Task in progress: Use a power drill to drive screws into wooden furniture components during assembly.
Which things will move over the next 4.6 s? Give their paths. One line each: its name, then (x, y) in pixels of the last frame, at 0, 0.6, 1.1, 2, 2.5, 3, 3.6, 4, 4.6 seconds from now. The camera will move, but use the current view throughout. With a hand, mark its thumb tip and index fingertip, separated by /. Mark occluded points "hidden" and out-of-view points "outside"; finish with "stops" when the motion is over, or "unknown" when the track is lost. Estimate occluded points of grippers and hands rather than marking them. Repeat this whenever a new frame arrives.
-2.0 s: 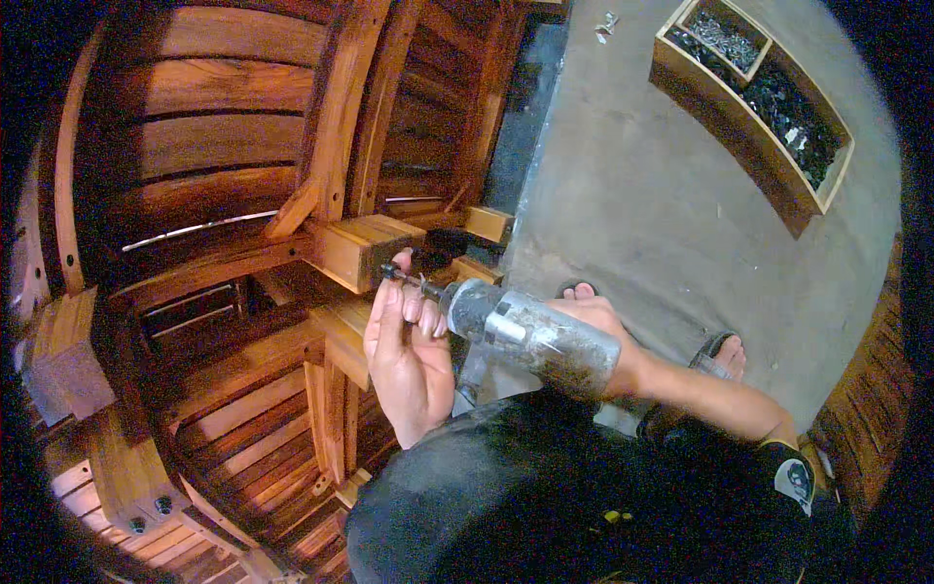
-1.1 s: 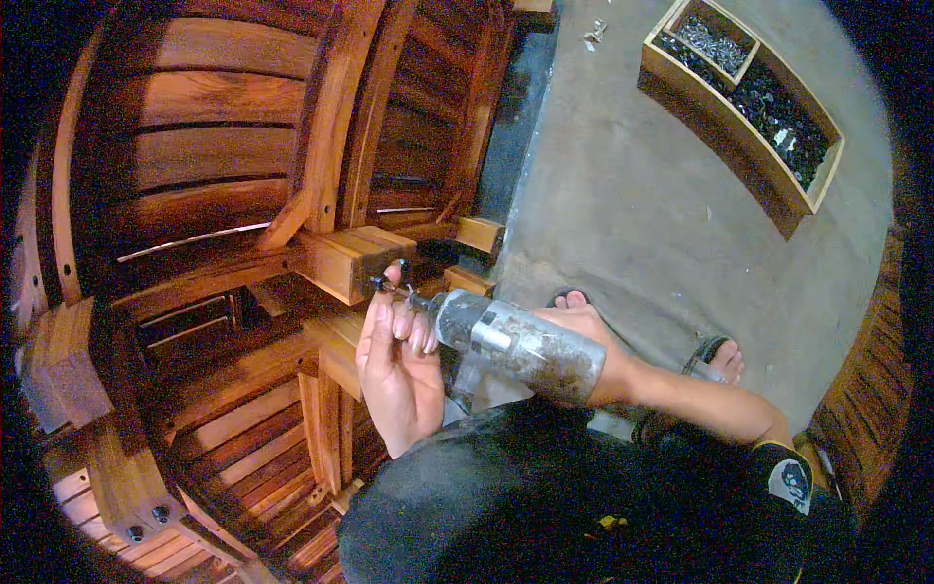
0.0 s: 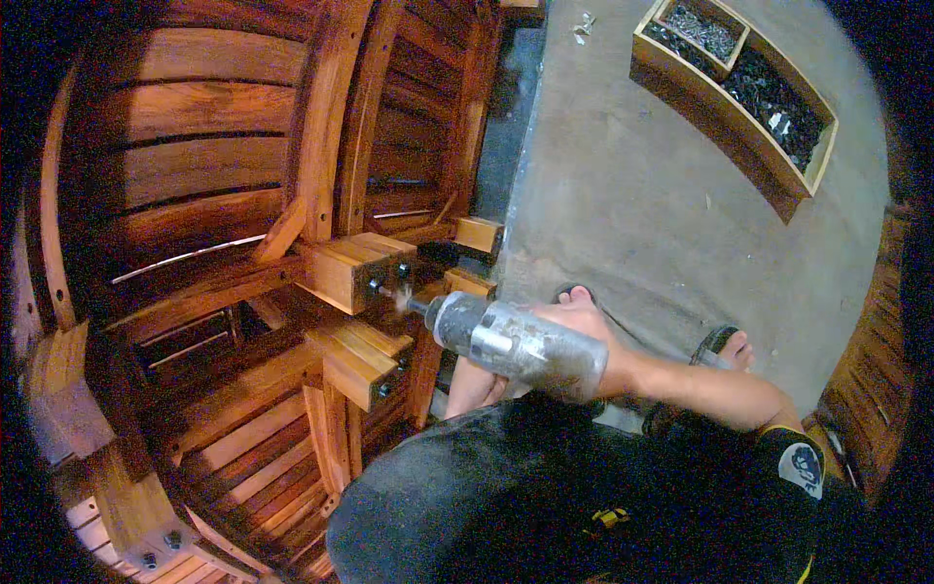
silver pneumatic drill: (522, 345) (522, 341) (522, 337) (683, 153) (661, 137) stops
handful of black plastic feet: hidden hidden hidden hidden hidden hidden (800, 132) (719, 149) (699, 173)
small bunch of silver screws: hidden hidden hidden (566, 288) (598, 236) (647, 212) (702, 186) hidden hidden
left hand: (496, 325)/(503, 309) (495, 317)/(502, 303) (494, 316)/(501, 301) (572, 234)/(579, 227) (607, 216)/(621, 204) (642, 177)/(673, 188) (703, 153)/(725, 169) (701, 132)/(710, 133) (704, 145)/(719, 149)
right hand: (526, 378)/(504, 330) (528, 377)/(505, 332) (531, 372)/(508, 328) (637, 195)/(630, 183) (788, 108)/(800, 107) (764, 129)/(772, 136) (823, 104)/(813, 122) (760, 105)/(739, 120) (721, 117)/(713, 139)

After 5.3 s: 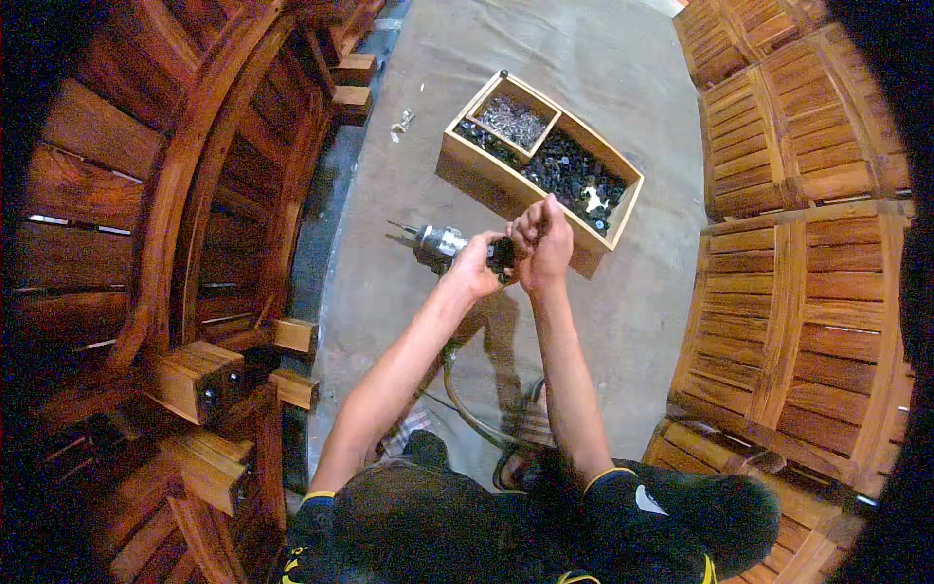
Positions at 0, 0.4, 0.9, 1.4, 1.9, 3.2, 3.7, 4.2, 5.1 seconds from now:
silver pneumatic drill: (444, 245) (444, 245) (444, 245) (444, 245) (444, 245) (444, 245) (444, 245) (444, 245) (476, 242)
handful of black plastic feet: (501, 255) (495, 250) (467, 230) (445, 237) (453, 223) (470, 187) (465, 194) (423, 237) (357, 330)
pinch of silver screws: hidden hidden hidden hidden hidden (502, 149) (480, 168) hidden hidden
left hand: (500, 231)/(511, 235) (498, 227)/(507, 239) (463, 206)/(481, 194) (439, 219)/(449, 213) (452, 204)/(470, 184) (468, 168)/(488, 156) (460, 173)/(475, 166) (425, 210)/(436, 213) (356, 294)/(369, 296)
right hand: (555, 197)/(540, 218) (615, 180)/(618, 184) (516, 212)/(518, 198) (526, 124)/(530, 122) (512, 136)/(514, 122) (505, 155)/(503, 149) (483, 170)/(480, 164) (503, 283)/(516, 295) (464, 280)/(470, 269)

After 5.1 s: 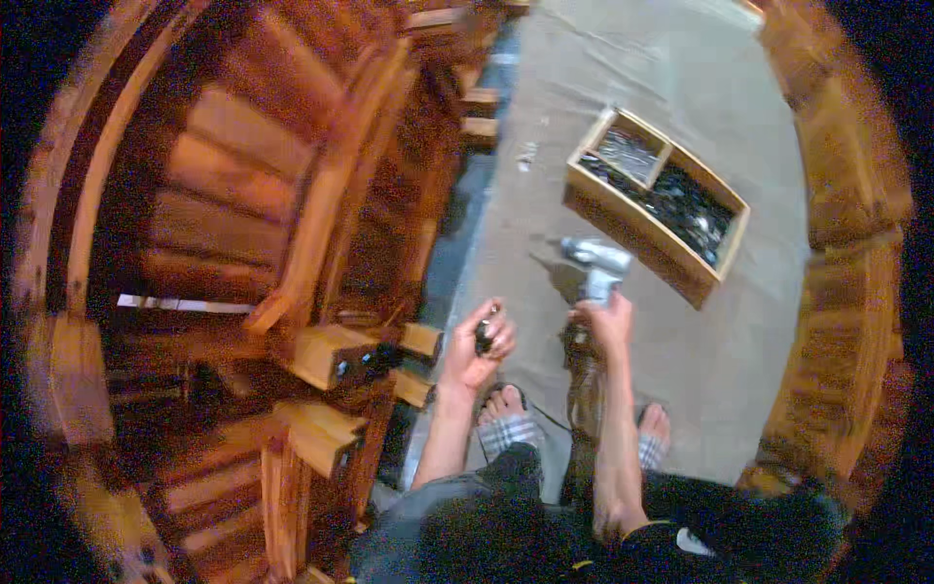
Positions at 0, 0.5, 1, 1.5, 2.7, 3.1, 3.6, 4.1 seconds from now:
silver pneumatic drill: (598, 260) (650, 230) (528, 339) (539, 324) (536, 309) (536, 310) (546, 303) (565, 293)
handful of black plastic feet: (483, 336) (457, 337) (385, 296) (384, 296) (404, 289) (406, 284) (419, 284) (412, 295)
left hand: (486, 304)/(498, 306) (445, 292)/(463, 301) (361, 239)/(384, 249) (368, 237)/(394, 244) (379, 238)/(403, 241) (380, 237)/(406, 238) (384, 229)/(412, 223) (398, 260)/(418, 254)
right hand: (584, 302)/(590, 293) (617, 308)/(610, 246) (520, 380)/(510, 333) (523, 365)/(517, 340) (525, 358)/(511, 330) (526, 362)/(515, 337) (522, 364)/(511, 326) (534, 361)/(522, 321)

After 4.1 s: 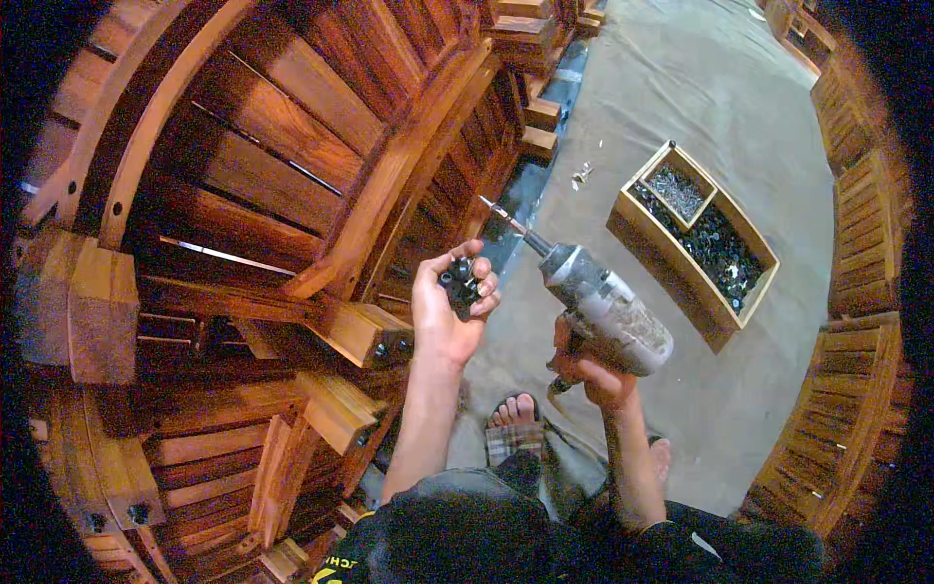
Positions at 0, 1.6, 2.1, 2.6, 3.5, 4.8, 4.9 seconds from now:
silver pneumatic drill: (609, 310) (610, 319) (595, 328) (593, 338) (556, 413) (456, 563) (436, 582)
handful of black plastic feet: (460, 286) (444, 279) (450, 282) (444, 301) (231, 462) (350, 419) (357, 419)
black plastic foot with screw: hidden (452, 247) (459, 251) (448, 252) (209, 321) (67, 413) (54, 433)
left hand: (452, 249)/(473, 248) (438, 234)/(465, 228) (445, 234)/(472, 239) (428, 236)/(463, 244) (143, 360)/(182, 302) (325, 359)/(345, 389) (336, 362)/(354, 392)
right hand: (567, 369)/(560, 329) (586, 357)/(580, 334) (581, 361)/(578, 335) (574, 381)/(580, 348) (505, 434)/(506, 389) outside/(429, 535) outside/(426, 566)

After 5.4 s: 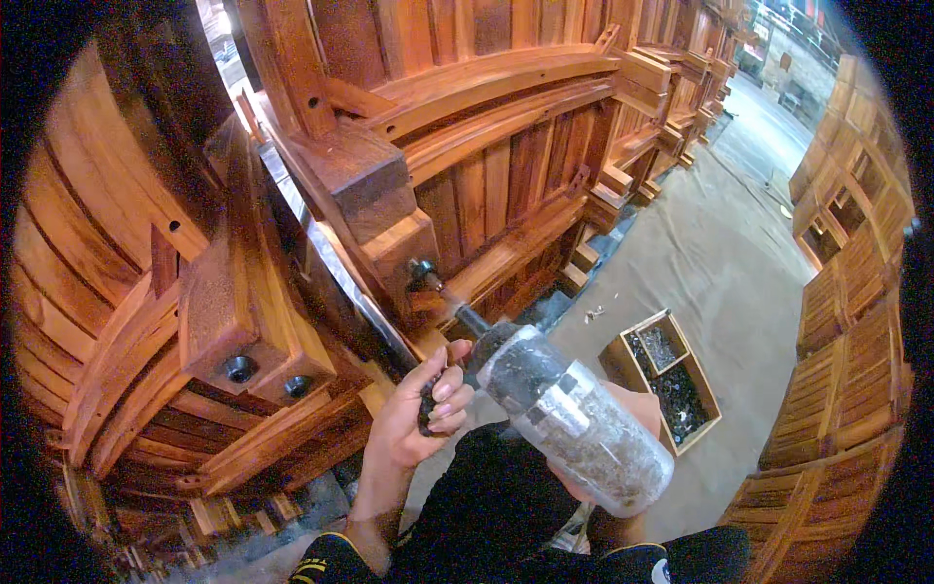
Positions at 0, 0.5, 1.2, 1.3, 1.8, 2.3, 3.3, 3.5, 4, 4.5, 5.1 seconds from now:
silver pneumatic drill: (575, 419) (562, 418) (548, 417) (560, 414) (556, 410) (624, 402) (620, 373) (624, 368) (627, 374) stops
handful of black plastic feet: (429, 407) (420, 411) (430, 415) (437, 416) (433, 410) (452, 342) (553, 291) (542, 313) (527, 332) (529, 330) (516, 310)
black plastic foot with screw: (419, 269) (399, 265) (397, 268) (414, 273) (423, 270) (395, 264) stops
left hand: (434, 353)/(457, 359) (425, 359)/(435, 372) (440, 368)/(458, 378) (442, 367)/(460, 377) (441, 372)/(454, 378) (450, 268)/(487, 287) (579, 232)/(606, 256) (558, 260)/(583, 273) (542, 305)/(557, 309) (550, 300)/(562, 303) (527, 273)/(551, 284)
right hand: (550, 441)/(558, 407) (525, 440)/(533, 408) (530, 450)/(538, 406) (537, 451)/(546, 405) (535, 442)/(545, 404) (592, 446)/(597, 392) (577, 401)/(588, 380) (576, 395)/(586, 375) (584, 403)/(599, 381) (591, 404)/(602, 384) (602, 403)/(604, 388)

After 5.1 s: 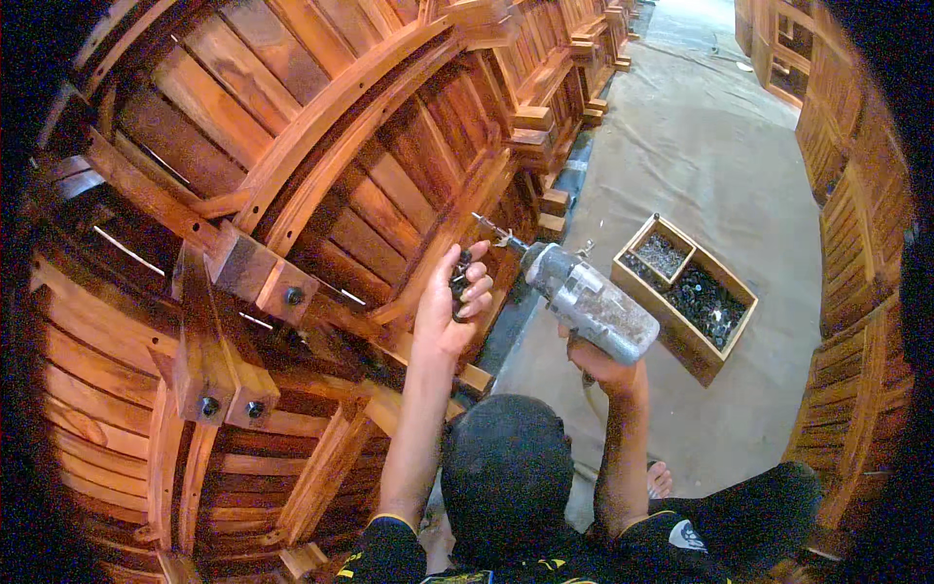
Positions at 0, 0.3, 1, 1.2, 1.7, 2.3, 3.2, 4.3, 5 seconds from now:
silver pneumatic drill: (591, 304) (583, 311) (560, 320) (557, 323) (541, 333) (423, 354) (456, 344) (404, 347) (383, 333)
handful of black plastic feet: (460, 283) (441, 284) (428, 299) (424, 301) (396, 317) (310, 367) (387, 388) (418, 379) (417, 371)
black plastic foot with screw: hidden (445, 249) (436, 254) (434, 252) (409, 252) (302, 267) (295, 264) (276, 264) (268, 265)
left hand: (455, 247)/(482, 246) (433, 239)/(454, 241) (426, 242)/(448, 243) (421, 243)/(442, 243) (379, 253)/(412, 240) (264, 297)/(278, 258) (370, 353)/(385, 338) (401, 349)/(417, 340) (398, 328)/(412, 335)
right hand: (577, 336)/(570, 321) (569, 345)/(566, 326) (553, 362)/(552, 337) (550, 365)/(547, 336) (525, 364)/(522, 353) (417, 391)/(413, 351) (430, 382)/(436, 319) (404, 400)/(385, 322) (399, 388)/(368, 324)

